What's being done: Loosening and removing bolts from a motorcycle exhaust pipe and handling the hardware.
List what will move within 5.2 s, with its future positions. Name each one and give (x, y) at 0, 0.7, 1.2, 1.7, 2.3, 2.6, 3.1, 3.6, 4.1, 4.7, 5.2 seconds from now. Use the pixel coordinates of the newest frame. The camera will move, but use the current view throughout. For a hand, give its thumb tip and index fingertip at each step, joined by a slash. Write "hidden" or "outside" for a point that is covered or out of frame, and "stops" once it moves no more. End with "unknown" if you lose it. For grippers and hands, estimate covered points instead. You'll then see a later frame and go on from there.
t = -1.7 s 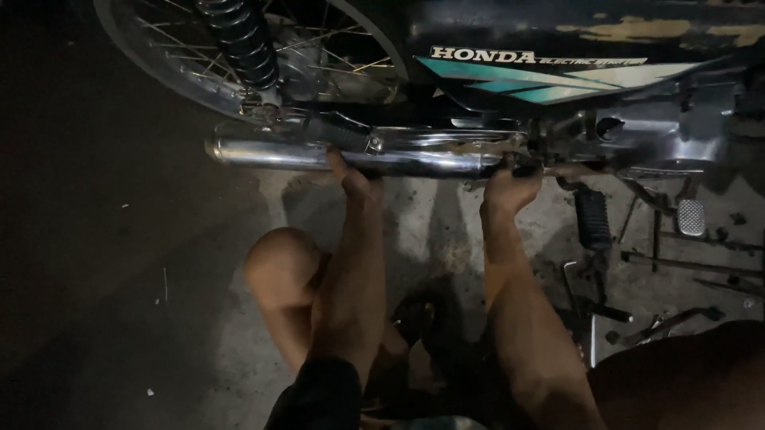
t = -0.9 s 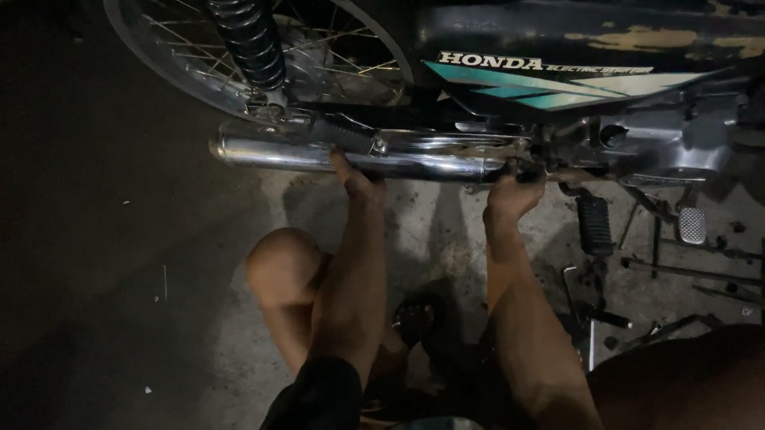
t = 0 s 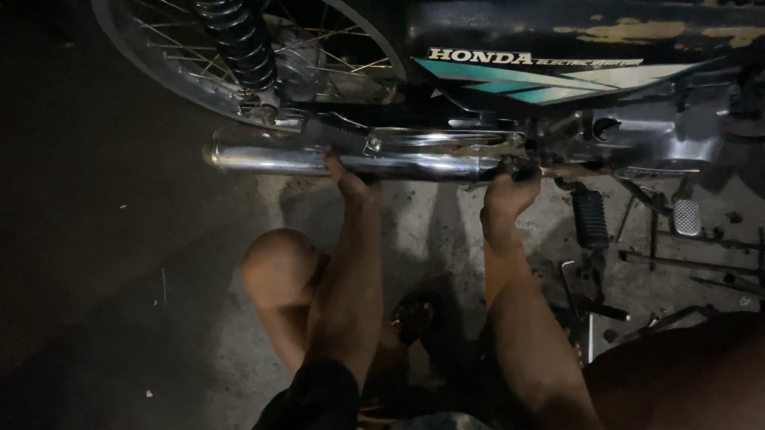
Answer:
chrome exhaust pipe: (397, 165) (390, 164) (392, 167) (392, 165) (392, 167) (396, 163) (406, 167) (407, 157) (411, 157) (416, 159) (413, 154)
left hand: (324, 144)/(342, 136) (322, 147)/(340, 141) (322, 141)/(341, 131) (320, 138)/(340, 128) (327, 137)/(343, 131) (322, 137)/(340, 130) (317, 136)/(334, 141) (338, 150)/(337, 138) (349, 185)/(348, 142) (335, 152)/(344, 137) (334, 167)/(342, 129)
right hand: (506, 156)/(517, 158) (513, 158)/(522, 162) (505, 161)/(514, 165) (507, 157)/(514, 164) (508, 161)/(512, 163) (506, 161)/(514, 164) (502, 156)/(516, 156) (508, 149)/(521, 149) (525, 154)/(522, 151) (542, 160)/(534, 147) (545, 161)/(530, 145)

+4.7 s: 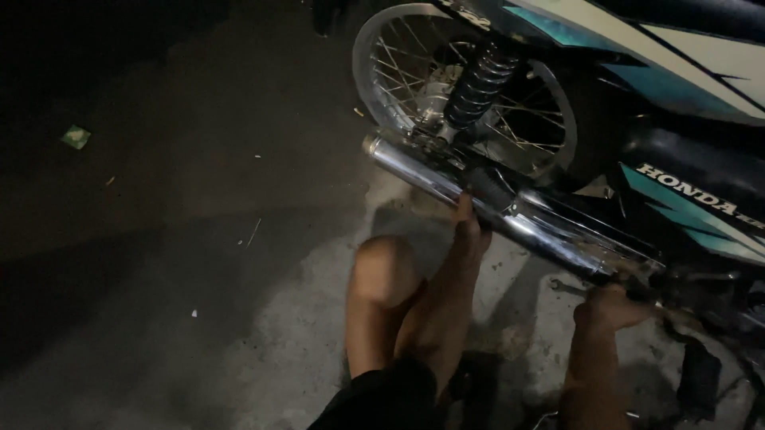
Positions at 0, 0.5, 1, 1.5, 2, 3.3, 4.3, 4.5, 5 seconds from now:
chrome exhaust pipe: (531, 232) (529, 225) (533, 227) (532, 225) (508, 220) (520, 235) stops
right hand: (654, 292)/(648, 276) (656, 295)/(645, 272) (656, 289)/(642, 269) (653, 290)/(644, 272) (606, 293)/(615, 296) (642, 286)/(649, 286) (646, 283)/(647, 284) (651, 286)/(657, 285) (644, 281)/(641, 283)

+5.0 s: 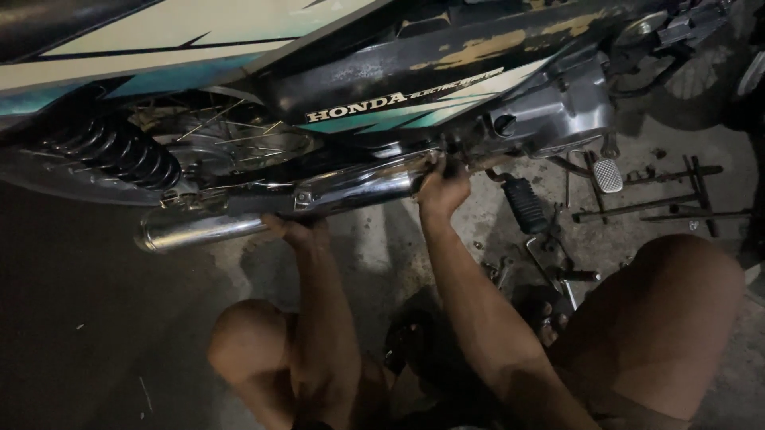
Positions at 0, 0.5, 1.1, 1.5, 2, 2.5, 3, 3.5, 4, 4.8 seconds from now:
right hand: (439, 155)/(441, 157) (467, 158)/(461, 149) (443, 153)/(439, 152) (443, 155)/(454, 155) (446, 158)/(448, 153) (440, 163)/(442, 157) (447, 153)/(441, 158) (428, 155)/(442, 161) (429, 196)/(428, 194) (401, 178)/(409, 174)

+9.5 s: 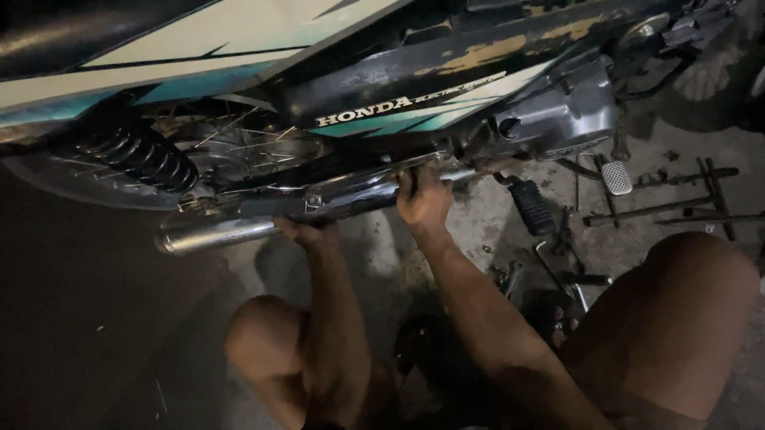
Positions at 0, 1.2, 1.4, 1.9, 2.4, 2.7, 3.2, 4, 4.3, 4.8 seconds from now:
chrome exhaust pipe: (341, 207) (345, 206) (343, 205) (359, 203) stops
small metal nut: hidden hidden hidden hidden hidden hidden hidden (564, 242) (568, 236) (573, 227)
left hand: (267, 211)/(284, 189) (290, 207)/(309, 195) (339, 200)/(357, 198) (546, 199)/(528, 211) (570, 197)/(554, 181) (571, 186)/(560, 178) (585, 189)/(569, 178) (588, 210)/(575, 205) (584, 222)/(579, 216) (569, 220)/(568, 219)
right hand: (401, 174)/(413, 181) (420, 216)/(425, 212) (440, 269)/(440, 267) (494, 287)/(494, 286) (501, 285)/(507, 290) (510, 271)/(514, 267) (504, 242)/(494, 237) (566, 251)/(560, 234) (565, 245)/(569, 229) (571, 237)/(577, 219)

